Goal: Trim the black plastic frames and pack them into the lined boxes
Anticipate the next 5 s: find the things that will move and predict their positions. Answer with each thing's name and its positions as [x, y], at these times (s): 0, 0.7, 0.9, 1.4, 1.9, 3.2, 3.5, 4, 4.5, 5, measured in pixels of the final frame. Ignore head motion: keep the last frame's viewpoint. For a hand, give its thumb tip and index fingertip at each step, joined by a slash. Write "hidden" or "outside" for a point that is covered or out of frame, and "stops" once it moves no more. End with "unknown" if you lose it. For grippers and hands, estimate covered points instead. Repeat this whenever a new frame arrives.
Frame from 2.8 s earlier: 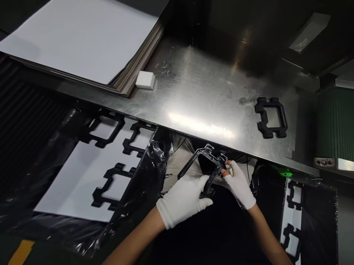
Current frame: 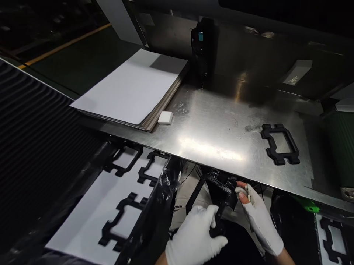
black plastic frame: [211, 199] [204, 193] [204, 195] [205, 194] [199, 192] [220, 146] [225, 146] [226, 145] [226, 146] [202, 156]
slim metal trimming tool: [247, 194] [241, 198] [240, 198] [236, 193] [241, 177] [225, 162] [224, 161] [233, 153] [231, 154] [236, 145]
left hand: [218, 241]/[214, 227] [214, 228]/[209, 219] [216, 230]/[211, 220] [217, 229]/[214, 215] [204, 219]/[205, 205] [220, 149]/[220, 153] [224, 149]/[224, 154] [226, 150]/[224, 155] [225, 150]/[224, 155] [177, 157]/[185, 158]
right hand: [239, 192]/[235, 185] [232, 195]/[228, 195] [232, 194]/[229, 190] [227, 191]/[227, 188] [237, 178]/[232, 174] [225, 162]/[223, 155] [225, 160]/[222, 158] [238, 156]/[231, 154] [234, 157]/[230, 157] [233, 148]/[228, 141]

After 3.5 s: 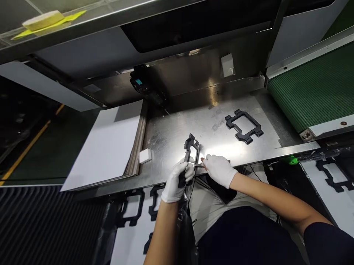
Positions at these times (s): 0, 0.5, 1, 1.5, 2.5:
black plastic frame: [190, 157] [190, 156] [191, 157] [174, 176] [171, 209]
slim metal trimming tool: [203, 166] [206, 156] [205, 157] [202, 150] [192, 166]
left hand: [188, 161]/[193, 163] [189, 161]/[193, 164] [189, 161]/[194, 164] [151, 188]/[161, 184] [165, 207]/[166, 208]
right hand: [204, 165]/[204, 163] [211, 156]/[209, 156] [210, 158]/[209, 159] [202, 153]/[199, 148] [166, 199]/[177, 217]

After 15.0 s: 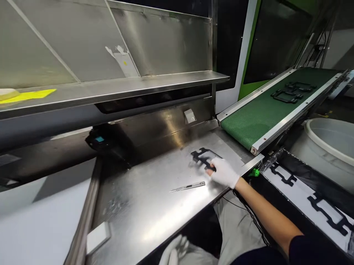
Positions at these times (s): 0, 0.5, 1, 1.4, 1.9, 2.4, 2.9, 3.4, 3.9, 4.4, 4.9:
black plastic frame: [206, 160] [205, 192] [205, 234] outside outside outside outside outside outside stops
slim metal trimming tool: [189, 186] [183, 188] [218, 240] outside outside outside outside outside stops
right hand: [206, 175]/[210, 173] [184, 192]/[183, 190] [211, 233]/[220, 240] outside outside outside [216, 264]/outside outside outside stops

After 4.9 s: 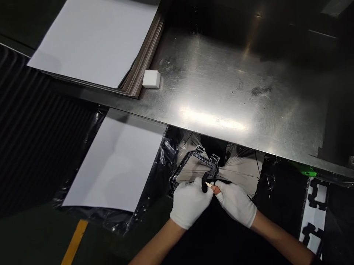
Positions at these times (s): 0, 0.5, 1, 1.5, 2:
black plastic frame: [194, 172] [193, 172] [226, 117] [253, 116] [244, 114]
slim metal trimming tool: [211, 186] [213, 184] [270, 135] [245, 131] [264, 117]
left hand: [207, 185]/[201, 190] [206, 181]/[200, 189] [217, 109]/[222, 137] [249, 107]/[252, 127] [235, 101]/[235, 123]
right hand: [213, 185]/[216, 194] [214, 183]/[218, 194] [269, 139]/[261, 143] [249, 132]/[245, 130] [268, 120]/[262, 119]

